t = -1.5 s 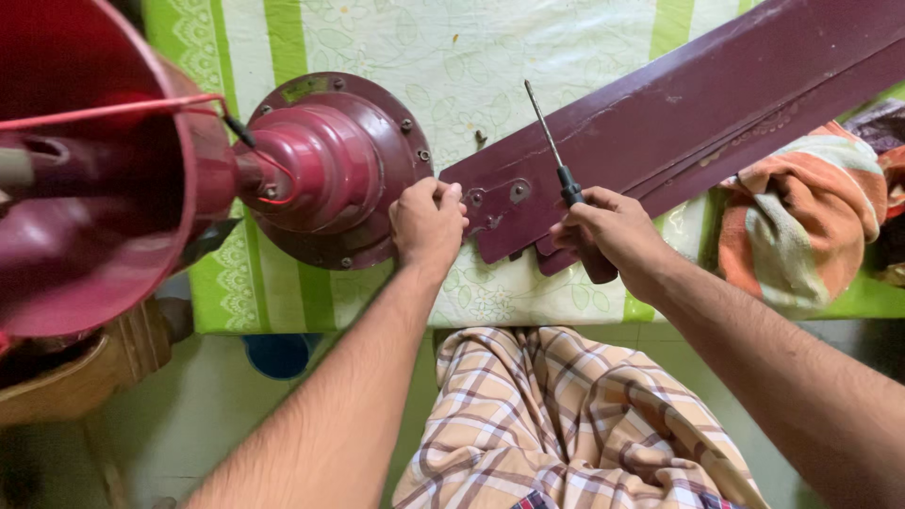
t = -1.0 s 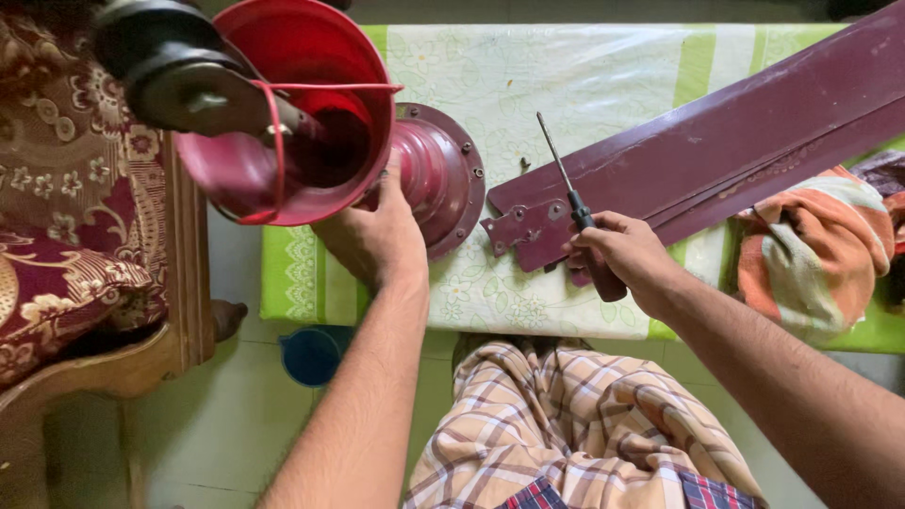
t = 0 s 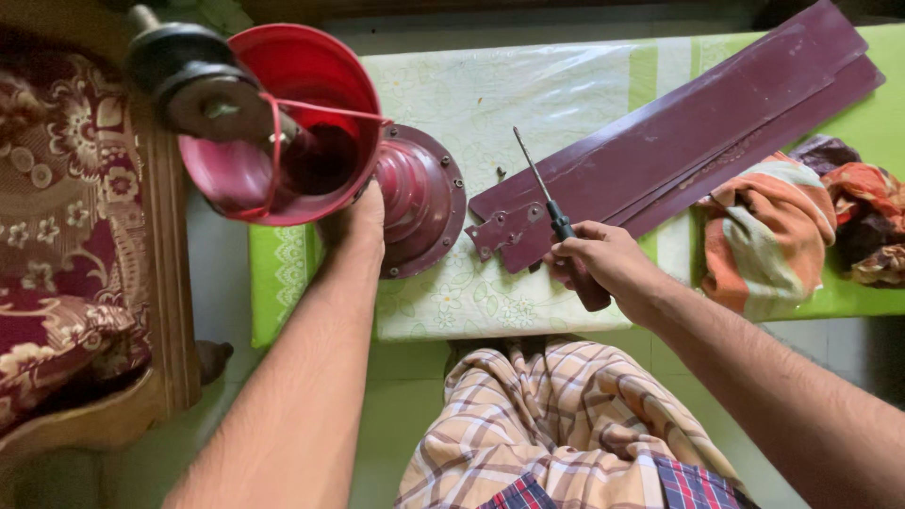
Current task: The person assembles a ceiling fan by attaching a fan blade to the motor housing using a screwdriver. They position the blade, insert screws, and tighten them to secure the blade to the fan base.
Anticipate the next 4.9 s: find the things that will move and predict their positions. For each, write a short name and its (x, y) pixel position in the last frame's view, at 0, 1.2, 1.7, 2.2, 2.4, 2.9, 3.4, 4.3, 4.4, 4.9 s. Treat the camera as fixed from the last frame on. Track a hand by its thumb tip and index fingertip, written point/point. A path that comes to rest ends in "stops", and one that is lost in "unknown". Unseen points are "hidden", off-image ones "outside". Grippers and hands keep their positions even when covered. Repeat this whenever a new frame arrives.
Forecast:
maroon ceiling fan motor housing with downrod: (403, 195) (429, 218) (500, 276) (675, 392) (778, 491) outside outside outside outside outside
red-handled screwdriver: (563, 230) (613, 249) (703, 334) outside outside outside outside outside outside outside
left hand: (364, 152)/(359, 167) (341, 94)/(340, 118) (503, 138)/(484, 159) (848, 308)/(786, 297) outside outside unknown
right hand: (559, 250)/(556, 246) (603, 265)/(598, 262) (685, 348)/(677, 339) outside outside outside outside outside outside outside

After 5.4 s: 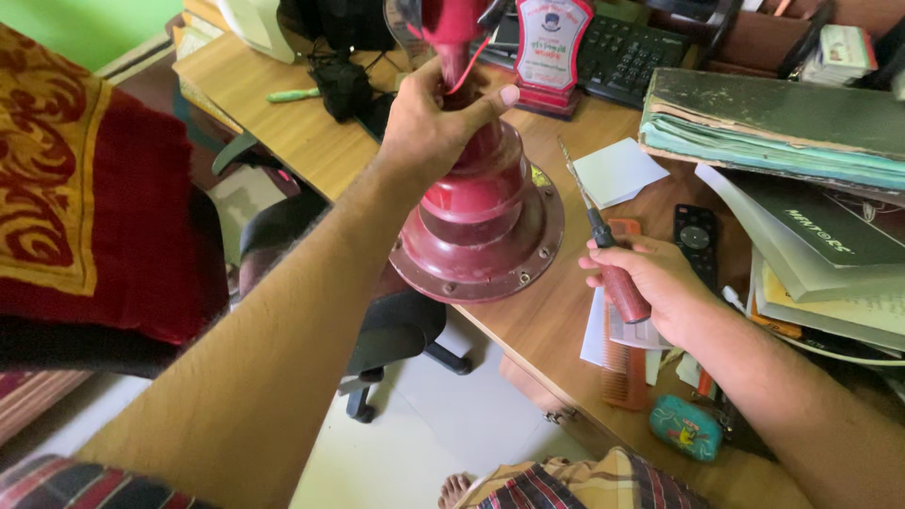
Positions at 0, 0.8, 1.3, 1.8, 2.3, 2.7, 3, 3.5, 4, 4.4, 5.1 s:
maroon ceiling fan motor housing with downrod: (474, 191) (462, 192) (464, 187) (459, 188) (457, 184) (456, 184) (451, 188) (446, 183) stops
red-handled screwdriver: (604, 235) (577, 225) (575, 221) (580, 242) (563, 288) (589, 287) (591, 293) (608, 259) (647, 250) (639, 262) (628, 251)
small metal screw: (544, 253) (502, 271) stops
left hand: (513, 98)/(482, 88) (427, 285)/(419, 265) (416, 266)/(408, 248) (446, 274)/(445, 281) (482, 277)/(475, 280) (476, 272)/(474, 276) (470, 275)/(461, 278) (528, 278)/(489, 268) (494, 231)/(514, 239) (540, 242)/(555, 249) (531, 240)/(546, 251)
right hand: (598, 254)/(592, 250) (542, 242)/(562, 238) (536, 239)/(562, 233) (552, 256)/(569, 258) (548, 315)/(544, 306) (589, 320)/(579, 310) (608, 338)/(583, 289) (639, 304)/(623, 260) (663, 269)/(709, 204) (655, 276)/(700, 224) (644, 265)/(682, 209)

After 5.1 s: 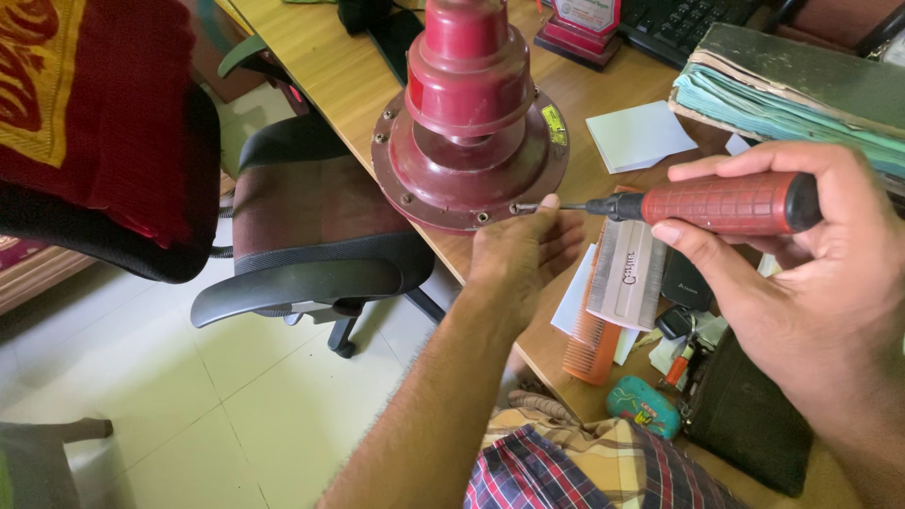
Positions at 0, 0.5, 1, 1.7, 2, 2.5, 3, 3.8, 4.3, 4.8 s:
red-handled screwdriver: (659, 206) (654, 169) (609, 113) (576, 103) (572, 99) (584, 136) (566, 128) (612, 142) (584, 119) (585, 114)
small metal screw: (513, 209) (513, 209) (513, 209) (501, 212) (502, 210) (500, 211) stops
left hand: (552, 195)/(565, 211) (460, 193)/(384, 131) (456, 194)/(387, 144) (457, 193)/(384, 154) stops
right hand: (674, 226)/(736, 162) (714, 138)/(772, 100) (666, 71)/(674, 12) (613, 44)/outside (618, 72)/(594, 14) (627, 111)/(615, 104) (575, 92)/(617, 106) (628, 64)/(665, 82) (563, 107)/outside (583, 120)/(570, 30)

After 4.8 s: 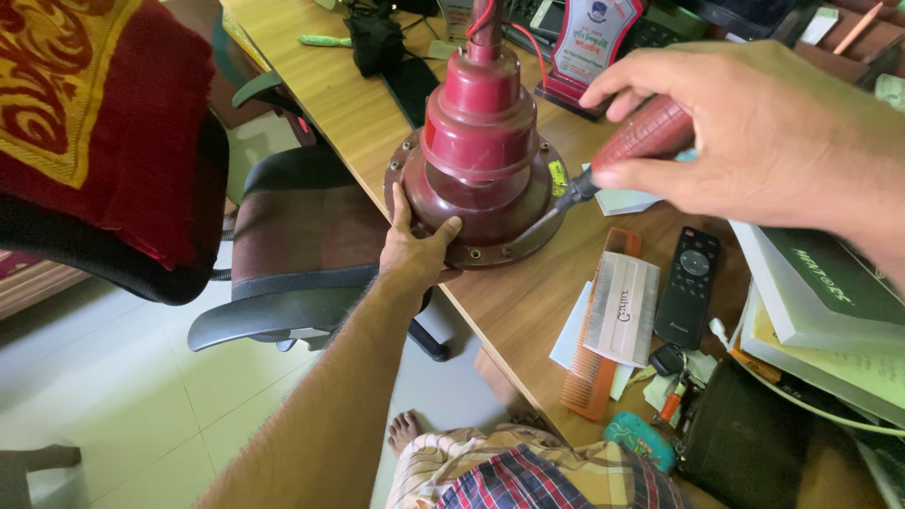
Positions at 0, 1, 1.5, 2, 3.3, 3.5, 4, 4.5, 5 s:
red-handled screwdriver: (598, 170) (585, 180) (588, 178) (587, 160) (584, 199) (590, 178) (605, 164) (599, 171) (630, 308)
right hand: (597, 176)/(588, 96) (557, 153)/(608, 88) (580, 131)/(622, 99) (566, 167)/(589, 99) (604, 179)/(619, 132) (598, 201)/(570, 140) (619, 159)/(598, 91) (615, 95)/outside (512, 227)/(518, 224)

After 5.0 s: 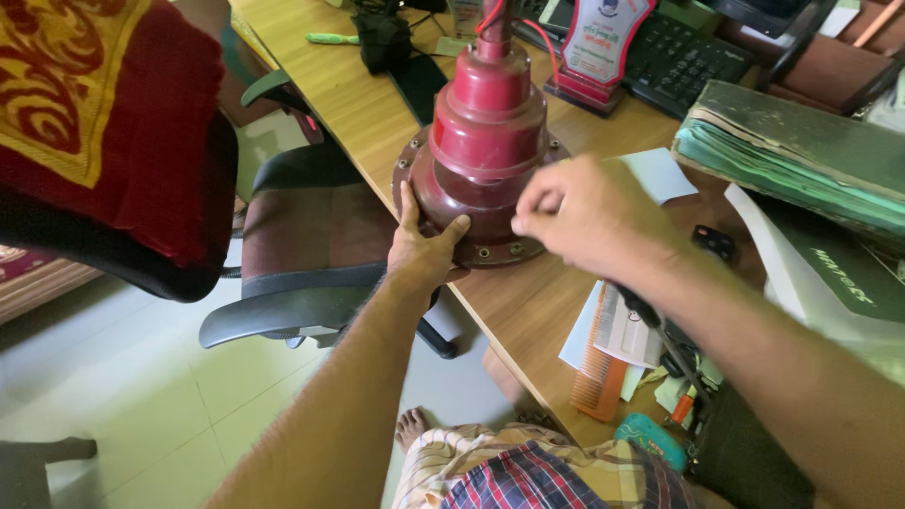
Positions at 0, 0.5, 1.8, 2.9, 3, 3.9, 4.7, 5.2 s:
right hand: (519, 225)/(525, 222) (513, 250)/(523, 243) (519, 250)/(520, 244) (537, 249)/(519, 244) (523, 259)/(510, 235) (518, 258)/(515, 236) (532, 250)/(518, 249) (518, 249)/(522, 244)

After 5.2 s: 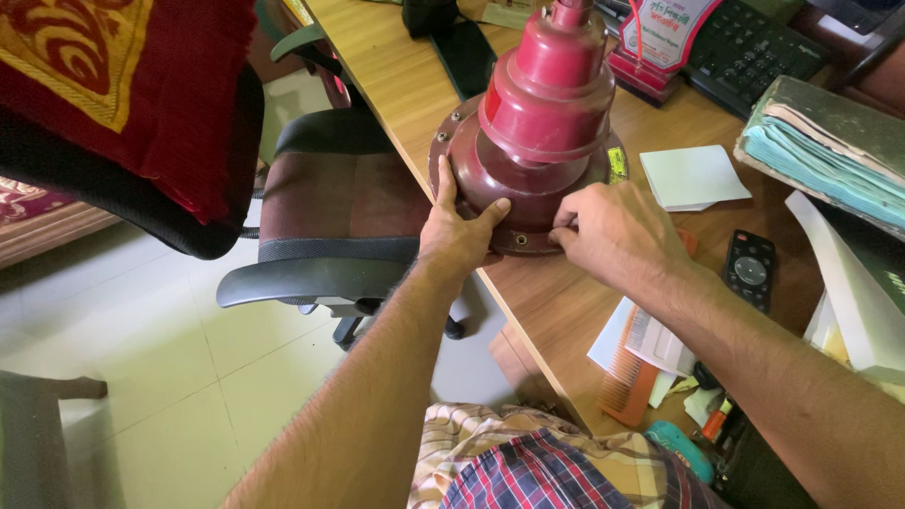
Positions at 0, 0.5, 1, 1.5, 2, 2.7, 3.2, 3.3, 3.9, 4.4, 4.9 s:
red-handled screwdriver: hidden (713, 341) (691, 335) (702, 333) hidden hidden hidden hidden (678, 304) (693, 299) (659, 297)
small metal screw: (568, 240) (580, 242) (586, 271) stops
left hand: (511, 207)/(439, 155) (508, 208)/(436, 156) (509, 206)/(440, 158) (496, 214)/(390, 208) (503, 226)/(500, 232) (516, 232)/(501, 241) (518, 230)/(502, 238) (515, 226)/(502, 235) (518, 229)/(505, 234) (498, 222)/(491, 234) (467, 221)/(463, 245)
right hand: (555, 236)/(560, 231) (580, 244)/(592, 236) (589, 273)/(602, 268) (601, 263)/(606, 255) (555, 243)/(603, 250) (554, 242)/(608, 251) (552, 241)/(610, 254) (552, 240)/(609, 253) (558, 243)/(606, 251) (575, 214)/(606, 228) (527, 206)/(555, 216)

